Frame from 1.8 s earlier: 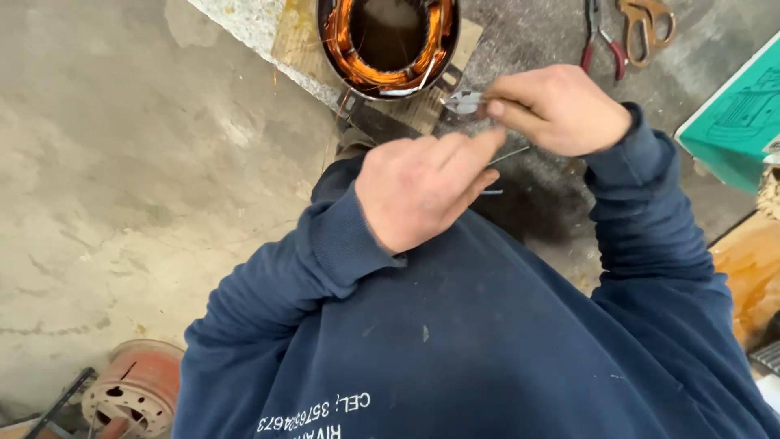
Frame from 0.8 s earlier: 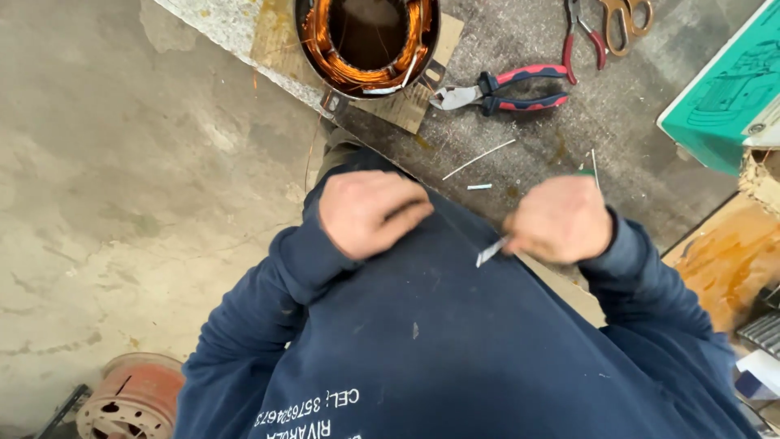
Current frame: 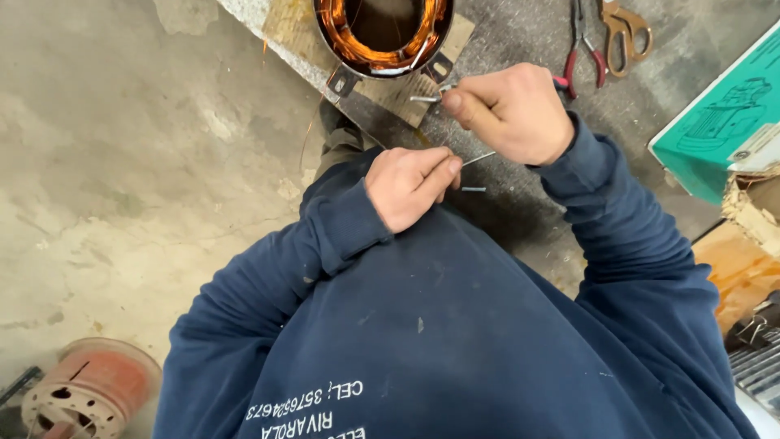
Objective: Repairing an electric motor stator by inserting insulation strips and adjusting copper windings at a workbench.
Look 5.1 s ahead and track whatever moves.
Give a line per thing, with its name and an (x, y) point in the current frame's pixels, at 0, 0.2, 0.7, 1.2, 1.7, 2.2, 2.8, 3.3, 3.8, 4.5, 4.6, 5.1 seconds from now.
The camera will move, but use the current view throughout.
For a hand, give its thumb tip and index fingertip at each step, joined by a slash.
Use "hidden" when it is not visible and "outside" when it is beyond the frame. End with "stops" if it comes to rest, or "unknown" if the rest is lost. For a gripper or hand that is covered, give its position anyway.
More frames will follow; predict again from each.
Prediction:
green-handled screwdriver: (439, 100) (423, 96) (497, 257) (582, 39) (613, 45) stops
red and blue cutting pliers: (561, 84) (561, 84) (561, 84) (561, 84) (561, 84) (561, 84) (561, 84) (561, 84) (561, 84) (481, 183) (477, 208) (462, 165)
copper lead wire: (303, 146) (303, 146) (303, 146) (378, 139) (395, 153) (388, 146) (403, 122) (423, 143) (387, 141) (377, 129) stops
left hand: (457, 163)/(448, 185) (461, 162)/(451, 184) (405, 253)/(412, 219) (365, 160)/(372, 188) (399, 202)/(389, 232) (414, 196)/(415, 226) (392, 179)/(394, 175) (427, 117)/(472, 147) (417, 175)/(429, 187) (403, 167)/(414, 193) (404, 164)/(414, 191) (403, 167)/(429, 173)
right hand: (447, 105)/(465, 113) (433, 101)/(452, 108) (495, 245)/(524, 228) (593, 71)/(596, 48) (561, 135)/(506, 126) (432, 157)/(422, 181) (430, 161)/(422, 192) (427, 180)/(425, 203) (484, 166)/(480, 147) (511, 191)/(494, 156) (507, 234)/(480, 192) (493, 191)/(461, 146)

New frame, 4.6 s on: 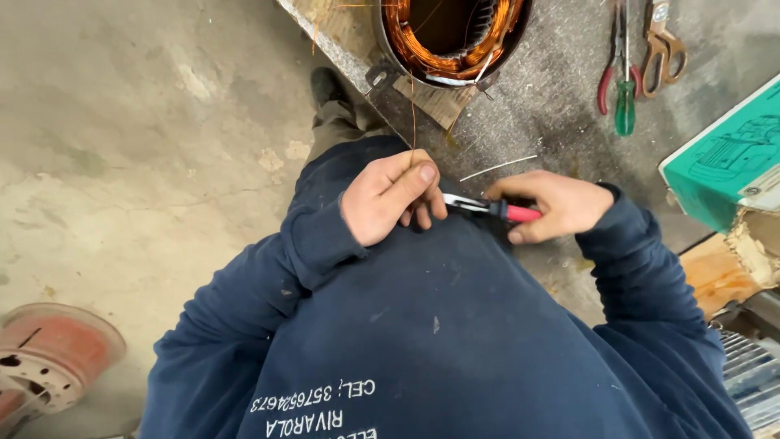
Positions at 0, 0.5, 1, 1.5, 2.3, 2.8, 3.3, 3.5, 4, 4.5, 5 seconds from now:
red and blue cutting pliers: (503, 211) (498, 169) (496, 173) (497, 173) (480, 166) (483, 164) (516, 112) (573, 122) stops
copper lead wire: (414, 124) (412, 120) (413, 125) (412, 124) (409, 121) (418, 117) (387, 67) stops
left hand: (428, 164)/(433, 191) (426, 167)/(449, 175) (429, 173)/(454, 175) (428, 171)/(450, 182) (429, 175)/(447, 193) (433, 177)/(449, 198) (448, 193)/(452, 207) (461, 206)/(453, 214) (425, 208)/(423, 212) (449, 183)/(454, 179) (438, 164)/(468, 157)
right hand: (512, 241)/(488, 199) (504, 199)/(477, 153) (510, 198)/(475, 147) (506, 192)/(483, 161) (493, 185)/(452, 140) (495, 183)/(463, 145) (518, 140)/(521, 91) (476, 224)/(479, 189) (469, 216)/(460, 198) (466, 188)/(477, 174) (464, 185)/(470, 169)

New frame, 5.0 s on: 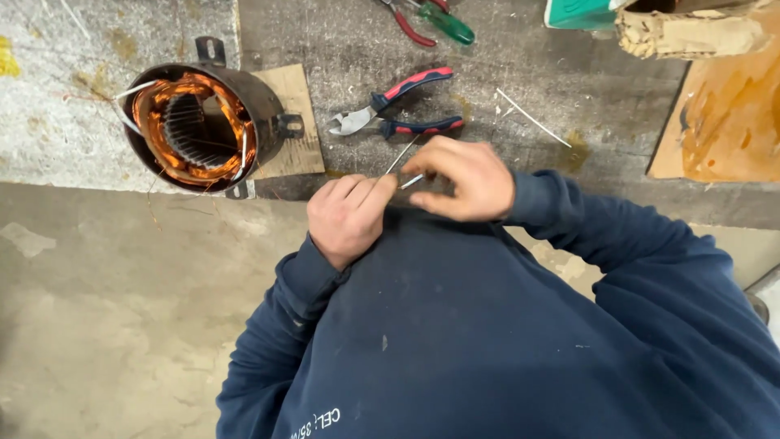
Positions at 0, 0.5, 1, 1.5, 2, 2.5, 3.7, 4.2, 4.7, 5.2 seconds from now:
white insulation sleeve: (402, 155) (402, 155) (402, 155) (402, 155) (407, 158) (398, 165) (293, 228) (304, 232) (309, 240) (303, 220)
left hand: (381, 197)/(394, 174) (388, 197)/(404, 175) (397, 221)/(394, 180) (384, 201)/(385, 175) (386, 199)/(385, 175) (382, 183)/(385, 177) (331, 235)/(330, 225) (343, 235)/(341, 227) (339, 237)/(351, 225) (339, 219)/(351, 214)
right hand: (416, 191)/(409, 177) (421, 188)/(421, 190) (701, 19)/(708, 17) (446, 174)/(438, 156) (439, 160)/(434, 146) (436, 166)/(429, 154) (411, 171)/(408, 162) (380, 228)/(366, 208) (385, 224)/(381, 219) (374, 224)/(369, 220)

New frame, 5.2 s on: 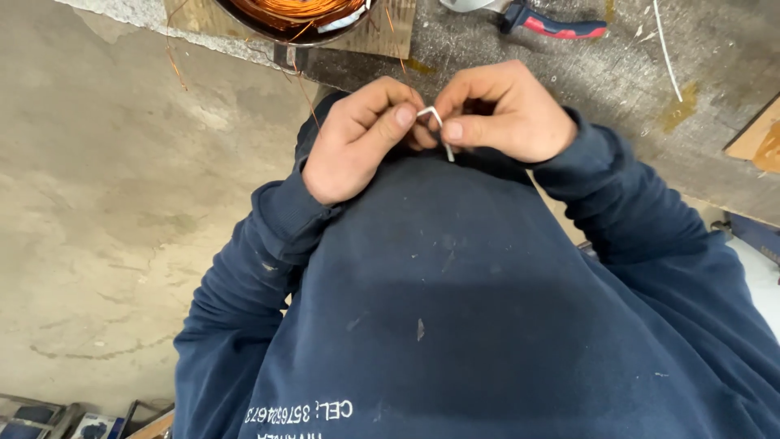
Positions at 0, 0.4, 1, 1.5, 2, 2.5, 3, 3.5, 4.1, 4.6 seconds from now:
red and blue cutting pliers: (522, 12) (522, 12) (522, 12) (522, 12) (522, 12) (522, 12) (609, 48) (528, 83) (506, 103) (506, 106)
white insulation sleeve: (433, 110) (422, 93) (408, 85) (417, 85) (419, 84) (425, 84) (442, 94) (450, 84) (453, 91) (450, 97)
left hand: (409, 115)/(422, 113) (402, 108)/(416, 107) (394, 94)/(404, 95) (400, 106)/(415, 92) (408, 113)/(410, 91) (398, 121)/(411, 76) (405, 126)/(430, 91) (408, 126)/(435, 84) (414, 124)/(441, 90) (415, 128)/(443, 97)
right hand: (446, 137)/(438, 129) (426, 118)/(431, 109) (406, 109)/(422, 92) (413, 105)/(421, 82) (419, 99)/(424, 77) (525, 59)/outside (577, 84)/(563, 49) (525, 117)/(519, 65) (501, 134)/(487, 72) (491, 121)/(492, 91)

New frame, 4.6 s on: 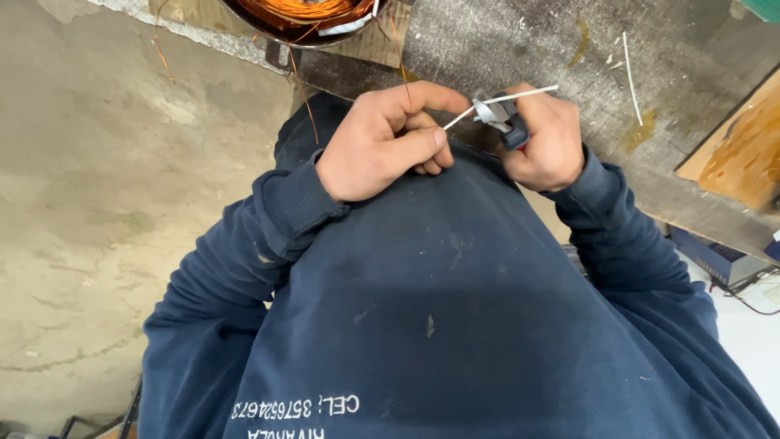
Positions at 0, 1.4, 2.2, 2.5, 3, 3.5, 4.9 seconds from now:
red and blue cutting pliers: (508, 122) (500, 131) (499, 126) (510, 123) (539, 70) (582, 83) (582, 83)
white insulation sleeve: (473, 109) (465, 121) (456, 125) (452, 129) (445, 132) (446, 142) (503, 161)
white insulation sleeve piece: hidden hidden hidden (530, 95) (626, 6) stops
copper lead wire: (307, 106) (307, 106) (307, 106) (307, 106) (307, 106) (307, 106) (454, 118)
left hand: (436, 135)/(464, 107) (452, 134)/(456, 121) (447, 134)/(445, 128) (444, 137)/(447, 131) (440, 141)/(443, 125) (439, 150)/(440, 139) (441, 113)/(473, 83)
right hand: (498, 135)/(503, 107) (502, 140)/(495, 113) (501, 132)/(496, 98) (508, 121)/(509, 102) (549, 99)/(553, 43) (584, 72)/(585, 60) (519, 172)/(524, 169)

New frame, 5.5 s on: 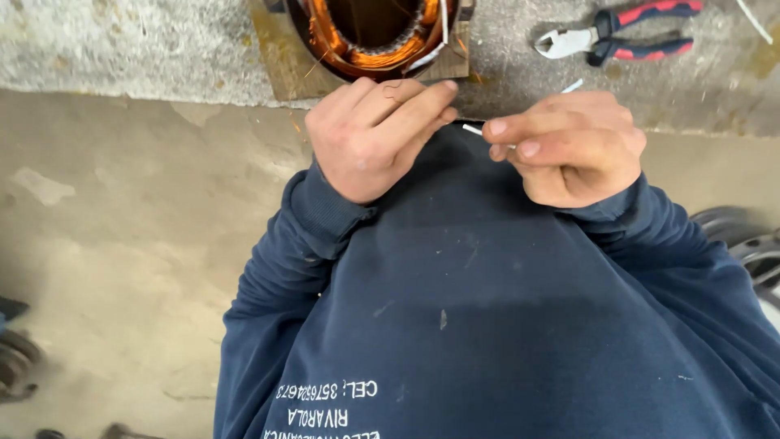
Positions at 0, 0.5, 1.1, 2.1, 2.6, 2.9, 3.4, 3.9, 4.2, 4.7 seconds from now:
white insulation sleeve: (478, 132) (463, 129) (455, 140) (444, 119) (476, 166) (455, 180) (488, 157) (455, 186) (431, 165) (445, 131)
copper lead wire: (453, 122) (435, 115) (427, 119) (415, 89) hidden hidden hidden (408, 90) (415, 102) (414, 99)
left hand: (451, 108)/(449, 82) (444, 105)/(436, 83) (439, 106)/(439, 77) (402, 100)/(388, 50) (413, 39)/(413, 22) (454, 19)/(446, 11) (355, 101)/(357, 82) (397, 115)/(407, 96) (403, 113)/(409, 94) (403, 103)/(405, 86)
right hand: (514, 136)/(527, 138) (486, 141)/(503, 150) (470, 163)/(486, 171) (448, 130)/(449, 131) (447, 122)/(447, 124) (433, 145)/(431, 143) (452, 117)/(458, 120) (432, 153)/(434, 155) (425, 139)/(419, 139) (425, 124)/(426, 128)

